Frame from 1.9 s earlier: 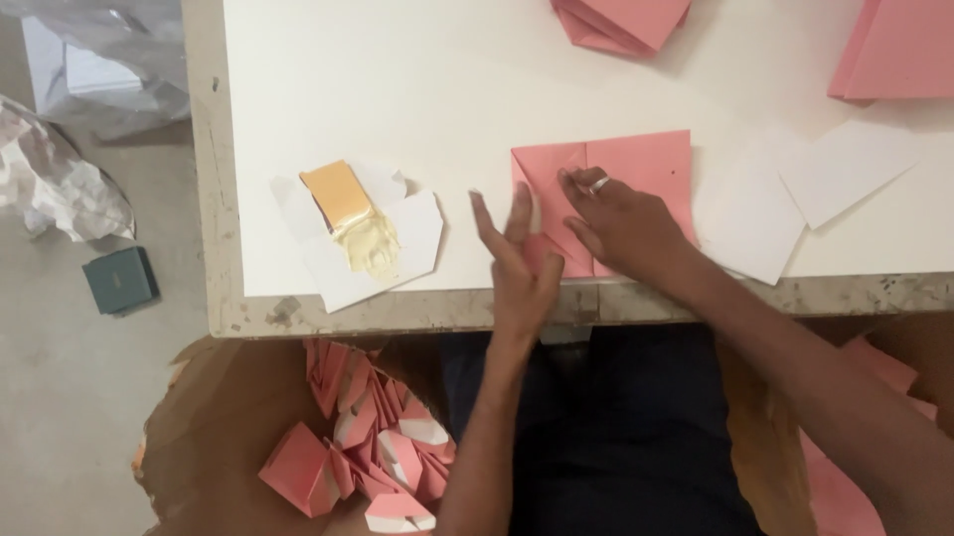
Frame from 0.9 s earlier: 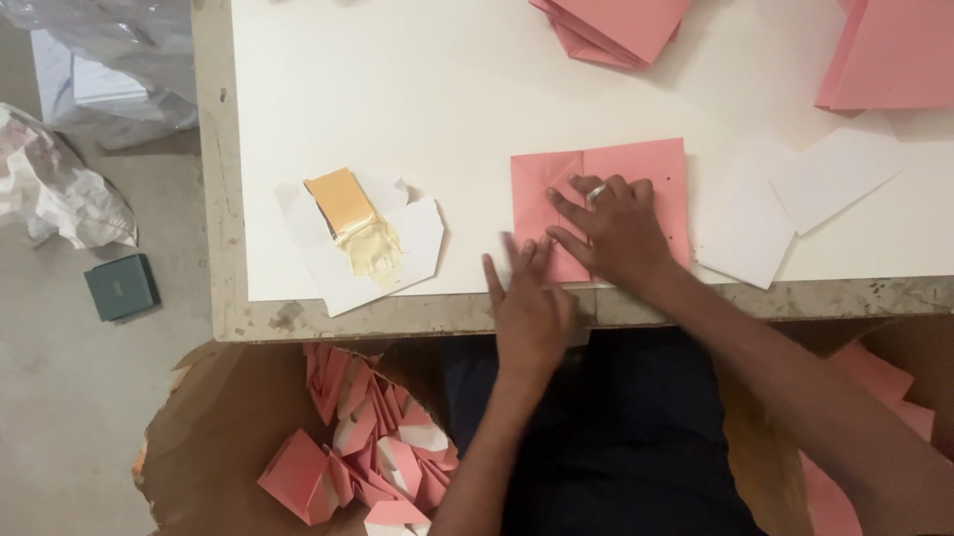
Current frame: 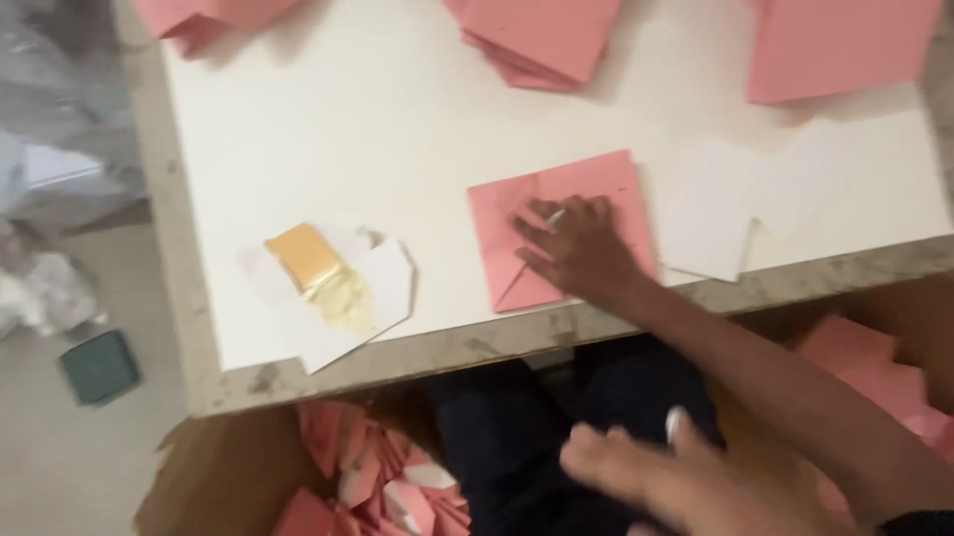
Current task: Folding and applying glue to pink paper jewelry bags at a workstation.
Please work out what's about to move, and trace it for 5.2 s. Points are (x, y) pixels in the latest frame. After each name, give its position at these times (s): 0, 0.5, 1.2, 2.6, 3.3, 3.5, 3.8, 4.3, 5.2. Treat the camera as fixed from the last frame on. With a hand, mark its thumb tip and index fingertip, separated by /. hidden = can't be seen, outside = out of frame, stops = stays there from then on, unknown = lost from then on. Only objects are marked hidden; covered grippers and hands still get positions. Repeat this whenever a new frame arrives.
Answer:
pink paper jewelry bag: (540, 30) outside (507, 240) (528, 245) (523, 245) (521, 244) (514, 245) (524, 240) (534, 233)
left hand: (605, 214)/(565, 202) (519, 48)/outside (613, 267)/(568, 171) (547, 306)/(517, 230) (550, 307)/(513, 232) (560, 311)/(508, 233) (532, 303)/(460, 246) (377, 324)/(341, 301) (437, 238)/(444, 207)
right hand: (528, 262)/(518, 218) (514, 256)/(508, 219) (558, 249)/(566, 206) (568, 175)/(570, 161) (561, 179)/(561, 160) (529, 210)/(524, 161) (510, 237)/(497, 188) (511, 242)/(483, 205) (514, 244)/(487, 206)

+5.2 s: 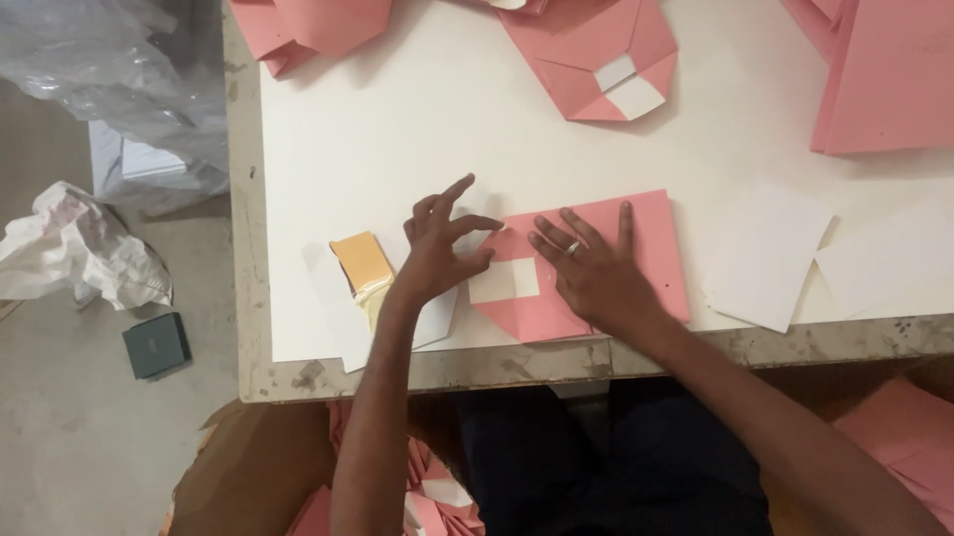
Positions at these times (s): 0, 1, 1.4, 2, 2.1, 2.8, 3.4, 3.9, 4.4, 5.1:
left hand: (486, 262)/(496, 233) (472, 246)/(473, 257) (466, 249)/(487, 233) (440, 296)/(465, 269) (446, 303)/(469, 276) (453, 312)/(471, 295) (490, 346)/(497, 322) (477, 328)/(481, 313) (490, 315)/(428, 286) (526, 313)/(510, 279)

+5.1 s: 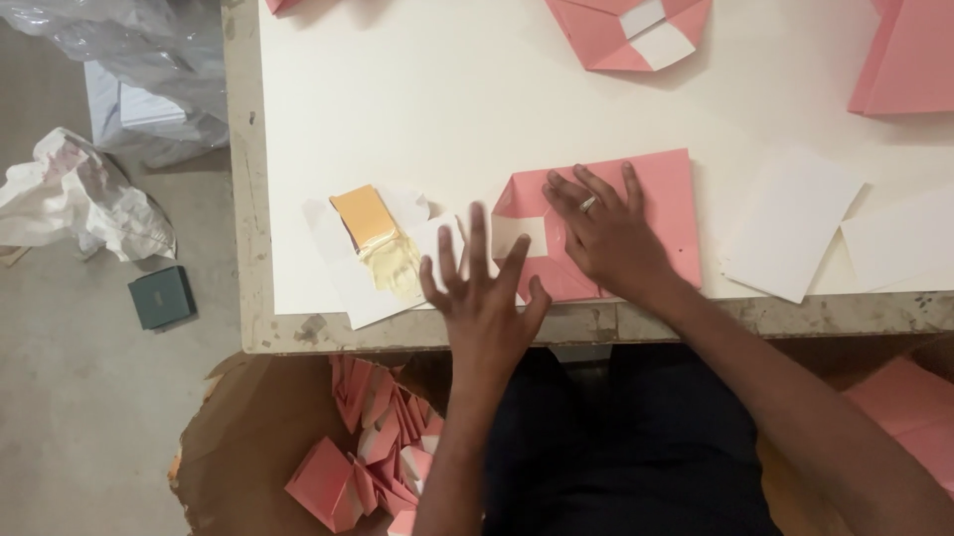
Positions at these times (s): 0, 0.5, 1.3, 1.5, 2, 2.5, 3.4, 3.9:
pink paper jewelry bag: (629, 27) (629, 27) (629, 27) (629, 27) (629, 27) (629, 27) (599, 168) (601, 211)
left hand: (534, 276)/(519, 240) (512, 270)/(500, 242) (556, 241)/(511, 194) (555, 245)/(514, 203) (553, 246)/(495, 205) (628, 110)/(613, 33) (550, 207)/(513, 150) (598, 288)/(573, 219)
right hand: (568, 231)/(550, 186) (567, 233)/(552, 186) (556, 226)/(568, 162) (554, 227)/(567, 162) (551, 229)/(551, 177) (557, 224)/(558, 182) (569, 243)/(581, 208) (625, 197)/(602, 157)

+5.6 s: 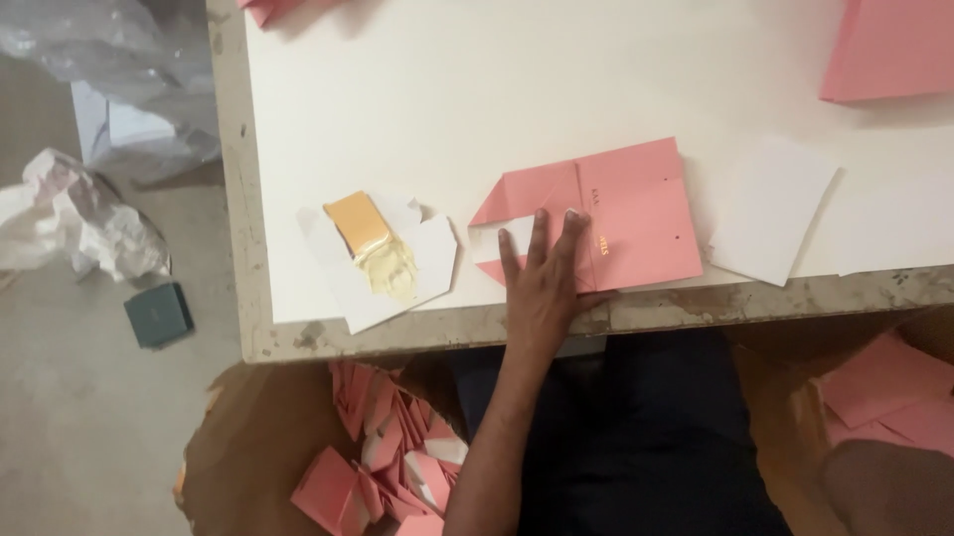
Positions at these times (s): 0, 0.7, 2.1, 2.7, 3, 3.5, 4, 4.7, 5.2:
left hand: (616, 304)/(579, 218) (619, 300)/(566, 226) (495, 217)/(504, 192) (464, 234)/(481, 220) (475, 200)/(504, 189) (452, 250)/(480, 227) (457, 264)/(480, 246) (494, 303)/(505, 272) (509, 303)/(517, 281)

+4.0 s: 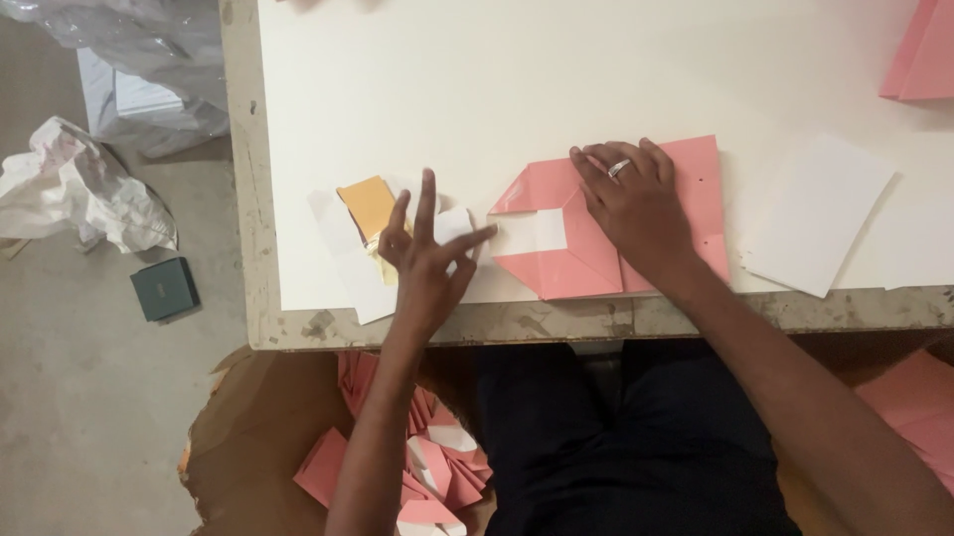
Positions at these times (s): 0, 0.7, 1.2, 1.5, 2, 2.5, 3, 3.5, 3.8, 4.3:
left hand: (467, 263)/(491, 244) (504, 305)/(517, 274) (521, 304)/(529, 283) (505, 285)/(518, 273) (473, 249)/(492, 235) (482, 245)/(503, 235) (479, 246)/(514, 243) (485, 280)/(508, 265) (503, 293)/(490, 265) (569, 238)/(514, 187)

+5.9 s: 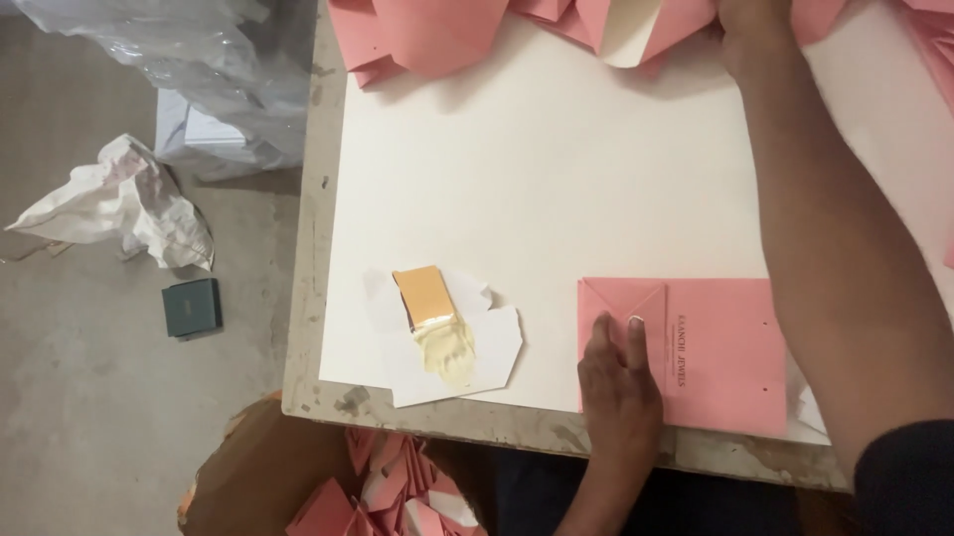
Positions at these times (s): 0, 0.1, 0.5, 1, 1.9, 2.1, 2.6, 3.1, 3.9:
pink paper jewelry bag: hidden hidden (727, 263) (725, 254) (691, 311) (678, 320) (658, 323) stops
left hand: (625, 356)/(626, 320) (623, 358)/(626, 324) (614, 346)/(572, 335) (664, 360)/(636, 313) (618, 392)/(601, 334) (613, 392)/(602, 335) (643, 407)/(646, 356) (650, 415)/(646, 374) (659, 320)/(636, 263)

